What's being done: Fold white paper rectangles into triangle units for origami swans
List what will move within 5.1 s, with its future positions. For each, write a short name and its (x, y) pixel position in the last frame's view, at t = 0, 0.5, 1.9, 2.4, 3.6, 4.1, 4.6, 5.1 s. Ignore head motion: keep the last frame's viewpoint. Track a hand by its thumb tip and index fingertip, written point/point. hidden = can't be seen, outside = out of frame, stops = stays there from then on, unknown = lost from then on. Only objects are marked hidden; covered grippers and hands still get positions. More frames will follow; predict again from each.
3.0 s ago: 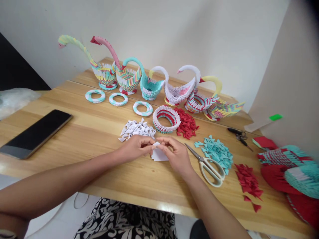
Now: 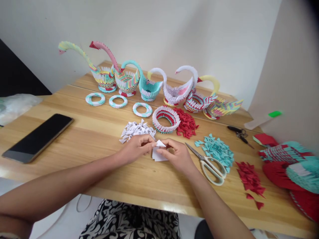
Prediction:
left hand: (156, 144)/(153, 150) (157, 147)/(151, 153) (156, 151)/(155, 155) (157, 148)/(154, 154) (154, 151)/(152, 156) (157, 146)/(154, 151) (157, 149)/(157, 149) (157, 145)/(154, 142)
right hand: (158, 149)/(157, 147) (158, 148)/(158, 149) (159, 149)/(159, 145) (161, 146)/(159, 141) (158, 149)/(159, 154) (163, 143)/(161, 147) (159, 146)/(159, 146) (160, 146)/(158, 141)

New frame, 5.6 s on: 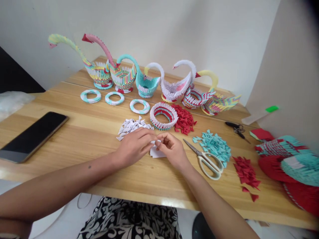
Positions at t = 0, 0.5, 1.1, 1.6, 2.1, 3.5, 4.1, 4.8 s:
left hand: (154, 143)/(156, 141) (152, 141)/(154, 140) (154, 143)/(154, 143) (153, 142)/(155, 143) (155, 142)/(155, 143) (151, 143)/(163, 137) (151, 141)/(156, 131) (151, 141)/(158, 131)

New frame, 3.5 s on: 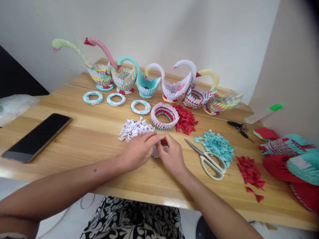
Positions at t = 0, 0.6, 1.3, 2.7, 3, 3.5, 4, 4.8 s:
small folded white paper piece: (156, 145) (154, 141) (154, 142) (157, 139) (156, 139) (155, 141) (154, 141) (153, 143)
left hand: (152, 143)/(164, 137) (152, 141)/(157, 131) (152, 141)/(159, 131) (156, 141)/(161, 140) (155, 140)/(159, 141) (154, 140)/(152, 146) stops
right hand: (158, 142)/(158, 144) (158, 140)/(155, 137) (157, 142)/(155, 140) (159, 141)/(156, 131) (157, 142)/(155, 135) (158, 139)/(157, 141) (157, 140)/(156, 142) (155, 142)/(155, 144)

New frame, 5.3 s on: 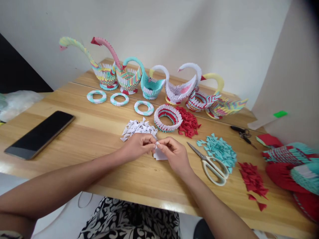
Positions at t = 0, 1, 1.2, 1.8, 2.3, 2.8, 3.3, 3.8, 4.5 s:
left hand: (157, 147)/(156, 149) (157, 141)/(157, 141) (157, 144)/(156, 146) (161, 147)/(156, 147) (161, 148)/(158, 147) (159, 145)/(157, 147) (155, 144)/(154, 150) (158, 146)/(155, 148) (160, 146)/(157, 149)

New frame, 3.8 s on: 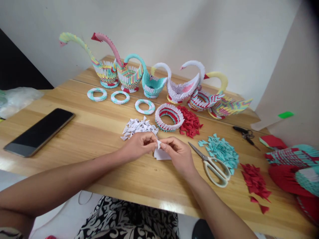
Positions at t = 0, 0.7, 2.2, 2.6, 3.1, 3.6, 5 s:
small folded white paper piece: (159, 144) (161, 142) (160, 144) (160, 144) (160, 144) (160, 142) (161, 131)
left hand: (158, 145)/(156, 148) (160, 146)/(158, 148) (158, 144)/(158, 144) (160, 144)/(159, 144) (159, 143)/(157, 145) (156, 139)/(157, 141) (160, 128)/(162, 128)
right hand: (160, 144)/(159, 143) (162, 142)/(163, 144) (162, 145)/(160, 145) (162, 145)/(160, 147) (161, 146)/(160, 147) (164, 143)/(162, 144) (215, 166)/(209, 160)

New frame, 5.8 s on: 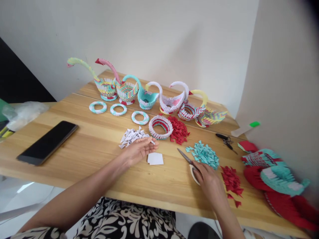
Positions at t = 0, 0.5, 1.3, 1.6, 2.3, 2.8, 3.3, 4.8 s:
small folded white paper piece: (153, 142) (154, 145) (155, 146) (155, 145) (154, 145) (154, 146) (153, 146) (156, 148)
cream-handled scissors: (192, 165) (172, 166) (169, 164) (170, 168) (169, 167) (164, 166) (162, 164) (189, 165)
left hand: (152, 138)/(154, 140) (155, 140)/(156, 144) (157, 143)/(158, 147) (155, 141)/(157, 145) (154, 140)/(156, 143) (154, 140)/(156, 144) (154, 140)/(155, 144) (157, 143)/(154, 149)
right hand: (195, 169)/(192, 164) (178, 174)/(175, 166) (173, 172)/(170, 161) (174, 173)/(170, 165) (173, 174)/(169, 166) (168, 173)/(165, 164) (167, 173)/(162, 162) (159, 147)/(157, 149)

